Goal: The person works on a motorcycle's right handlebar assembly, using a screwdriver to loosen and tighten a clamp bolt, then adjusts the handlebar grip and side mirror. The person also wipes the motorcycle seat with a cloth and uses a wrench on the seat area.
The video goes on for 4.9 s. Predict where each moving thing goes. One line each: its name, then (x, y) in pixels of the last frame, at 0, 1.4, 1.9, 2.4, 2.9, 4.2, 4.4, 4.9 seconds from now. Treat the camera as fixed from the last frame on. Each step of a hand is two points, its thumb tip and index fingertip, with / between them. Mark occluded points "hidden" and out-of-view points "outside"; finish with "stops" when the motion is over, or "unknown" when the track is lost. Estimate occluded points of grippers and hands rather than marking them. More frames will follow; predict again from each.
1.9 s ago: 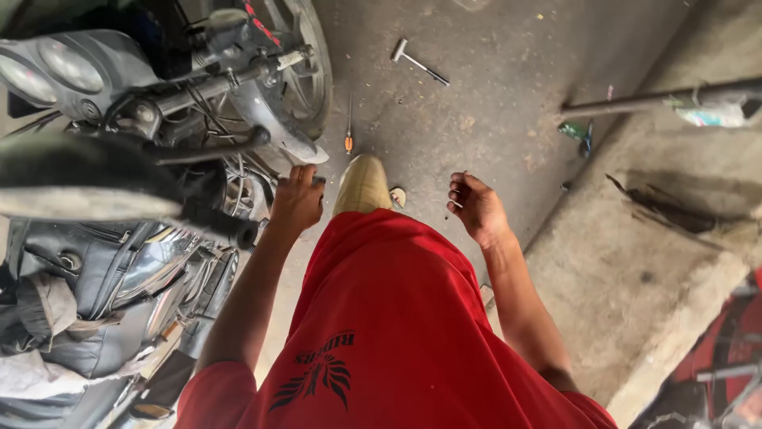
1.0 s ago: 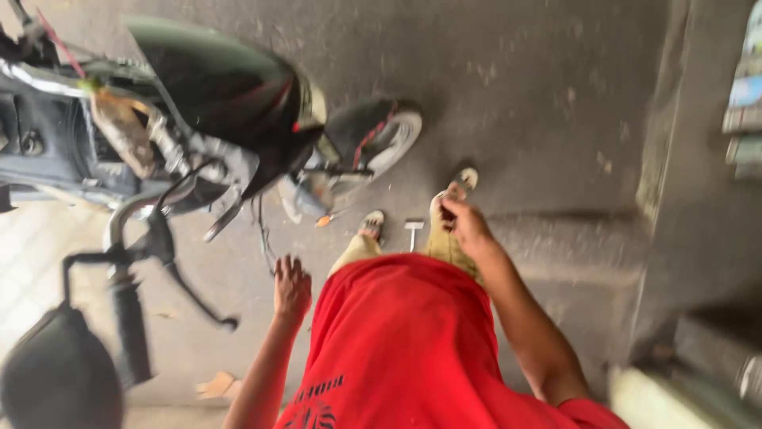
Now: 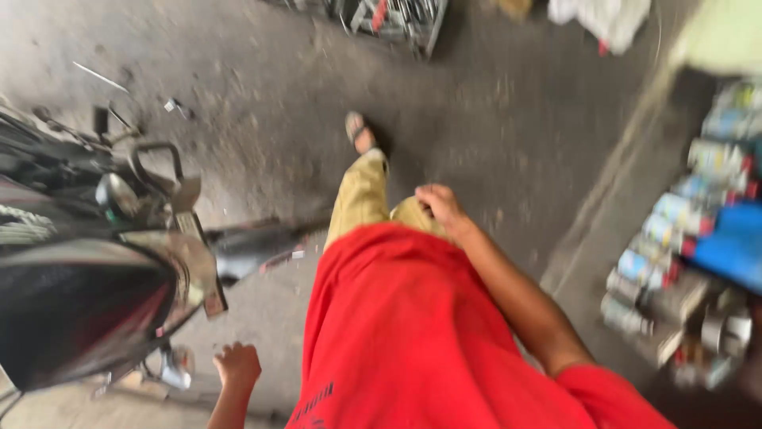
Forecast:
thin bent metal pick: hidden hidden (324, 187) (155, 377) outside outside outside outside
left hand: (253, 368)/(249, 362) (316, 205)/(317, 207) (291, 195)/(297, 190) (140, 402)/(142, 387) outside outside outside outside
right hand: (421, 192)/(419, 198) (368, 95)/(375, 95) (341, 204)/(347, 205) (204, 376)/(181, 363) outside outside outside outside

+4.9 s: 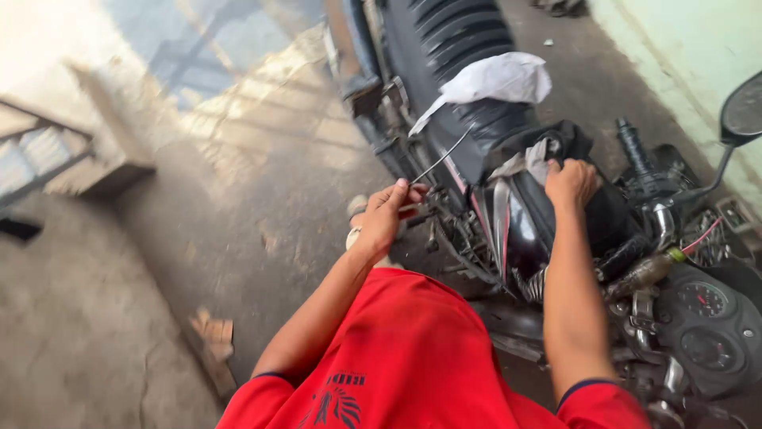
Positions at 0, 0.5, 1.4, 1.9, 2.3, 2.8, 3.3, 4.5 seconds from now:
thin bent metal pick: (441, 158) (449, 197) (464, 258) hidden hidden hidden (464, 410) (506, 419)
dirty grey rag: (527, 162) (412, 212) (542, 219) stops
left hand: (401, 183)/(416, 204) (492, 182)/(484, 201) (451, 240)/(429, 249) (443, 333)/(438, 324) (456, 339)/(452, 326) (508, 416)/(559, 412) (503, 418)/(534, 422) (483, 392)/(514, 422)
right hand: (551, 162)/(564, 168) (509, 181)/(482, 187) (496, 267)/(486, 250) (488, 392)/(489, 399) (471, 364)/(469, 363) (511, 385)/(513, 379) (470, 417)/(476, 409) outside/(508, 421)

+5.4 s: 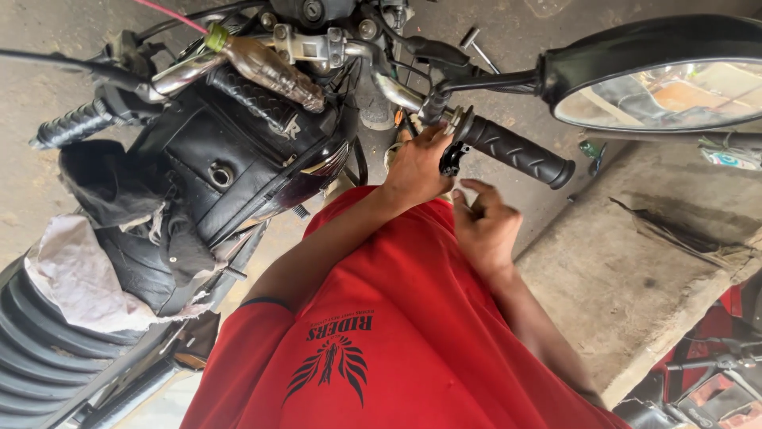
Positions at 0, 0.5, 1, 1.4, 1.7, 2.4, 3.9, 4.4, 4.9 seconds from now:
thin bent metal pick: (457, 193) (453, 173) (444, 167) (446, 169) (441, 162) (448, 163) (484, 149) (594, 176) (533, 130)
black switch housing with cable: (452, 158) (456, 156) (455, 167) (450, 163) (452, 160) (454, 149) (464, 156) (439, 136) (424, 129)
motorcycle handlebar with side mirror: (316, 48) (316, 48) (316, 48) (316, 48) (316, 48) (316, 48) (316, 48) (316, 48) (317, 26)
left hand: (449, 176)/(454, 126) (453, 174)/(462, 129) (451, 166)/(461, 135) (454, 166)/(462, 138) (445, 158)/(451, 132) (457, 153)/(459, 116) (455, 168)/(459, 147) (441, 147)/(438, 135) (426, 127)/(419, 116)
right hand: (458, 193)/(465, 180) (443, 177)/(448, 166) (449, 176)/(455, 171) (450, 175)/(459, 164) (447, 167)/(450, 162) (454, 157)/(455, 159) (475, 154)/(475, 151) (559, 160)/(573, 152) (534, 130)/(519, 161)

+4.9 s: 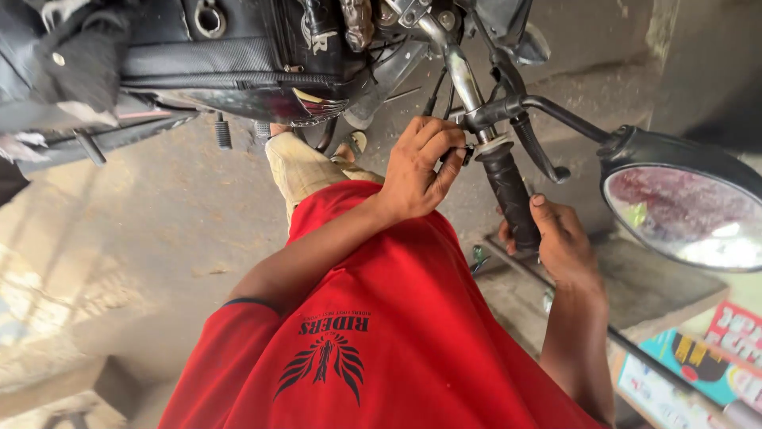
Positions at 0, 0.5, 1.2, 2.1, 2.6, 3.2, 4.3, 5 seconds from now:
thin bent metal pick: (532, 192) (546, 199) (535, 269) hidden hidden (552, 230) (508, 283) hidden
black switch housing with cable: (460, 154) (459, 156) (459, 146) (462, 159) hidden hidden (458, 180) (462, 145)
black rubber throttle grip: (511, 197) (513, 190) (530, 201) (525, 205) (527, 209) (524, 215) (536, 213) (505, 162)
motorcycle handlebar with side mirror: (411, 10) (403, 6) (461, 43) (463, 52) (471, 52) (472, 64) (497, 57) outside
left hand: (460, 153)/(462, 140) (456, 156)/(457, 148) (466, 148)/(470, 130) (468, 156)/(473, 137) (467, 161)/(472, 144) (466, 168)/(479, 145) (454, 190)/(466, 176) (452, 153)/(458, 142)
right hand: (539, 193)/(506, 213) (516, 217)/(533, 202) (546, 214)/(530, 200) (523, 225)/(529, 210) (522, 233)/(534, 215) (521, 237)/(532, 223) (557, 220)/(518, 217) (485, 176)/(495, 156)

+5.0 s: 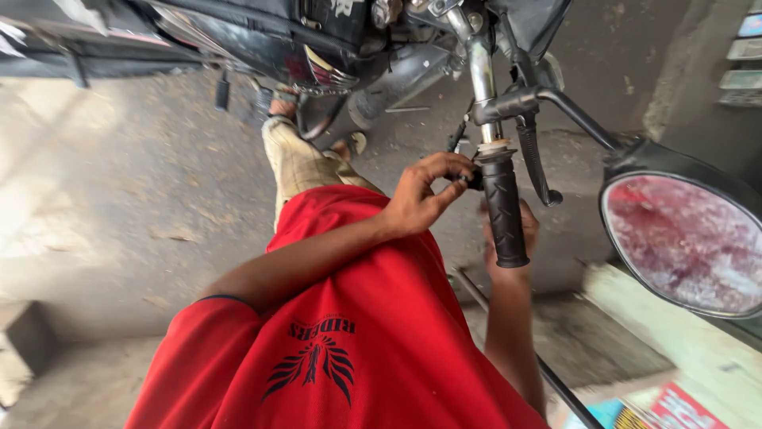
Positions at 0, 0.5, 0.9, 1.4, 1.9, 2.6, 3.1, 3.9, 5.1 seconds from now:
black switch housing with cable: (472, 178) (457, 174) (469, 190) (461, 195) (460, 168) (486, 168) (502, 168) (509, 168) hidden
black rubber throttle grip: (504, 209) (504, 209) (504, 209) (504, 209) (496, 186) (451, 165) (439, 180) (430, 172) (457, 165)
motorcycle handlebar with side mirror: (462, 24) (462, 24) (462, 24) (462, 24) (451, 21) (436, 22) (422, 22) (421, 4) (431, 35)
left hand: (461, 183)/(468, 174) (458, 186)/(466, 175) (459, 187)/(458, 178) (448, 193)/(446, 180) (465, 179)/(459, 161) (468, 180)/(471, 176) (447, 195)/(445, 159) (441, 193)/(442, 186) (469, 183)/(466, 176)
right hand: (485, 214)/(499, 197) (462, 179)/(462, 151) (449, 200)/(459, 181) (451, 206)/(461, 187) (460, 207)/(509, 196) (461, 189)/(472, 164) (460, 193)/(463, 168) (469, 192)/(470, 173) (482, 189)/(481, 183)

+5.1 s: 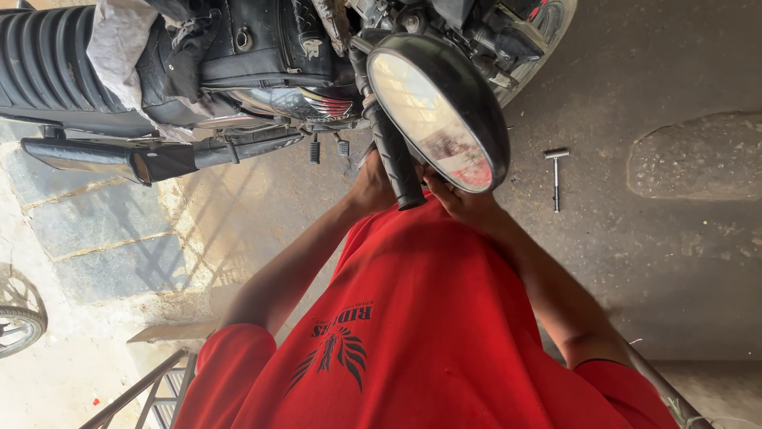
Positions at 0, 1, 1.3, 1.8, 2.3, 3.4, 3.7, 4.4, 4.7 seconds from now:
black switch housing with cable: hidden (458, 160) (470, 174) (446, 192) (394, 210) (430, 220) (438, 217) hidden hidden
black rubber throttle grip: (395, 157) (439, 193) (464, 248) (447, 265) (404, 275) (436, 277) (447, 275) (444, 271) (432, 273)
motorcycle handlebar with side mirror: (355, 48) (380, 34) (391, 44) (375, 58) (361, 92) (418, 114) stops
left hand: (418, 174)/(416, 167) (439, 191)/(433, 164) (458, 253)/(467, 221) (448, 266)/(447, 244) (403, 268)/(405, 256) (440, 269)/(418, 253) (450, 267)/(428, 239) (446, 266)/(431, 251) (431, 269)/(419, 256)
right hand: (429, 178)/(426, 171) (444, 152)/(443, 141) (455, 168)/(456, 159) (458, 190)/(454, 186) (399, 201)/(394, 192) (428, 222)/(419, 216) (433, 224)/(427, 221) (438, 220)/(436, 212) (434, 214)/(433, 207)

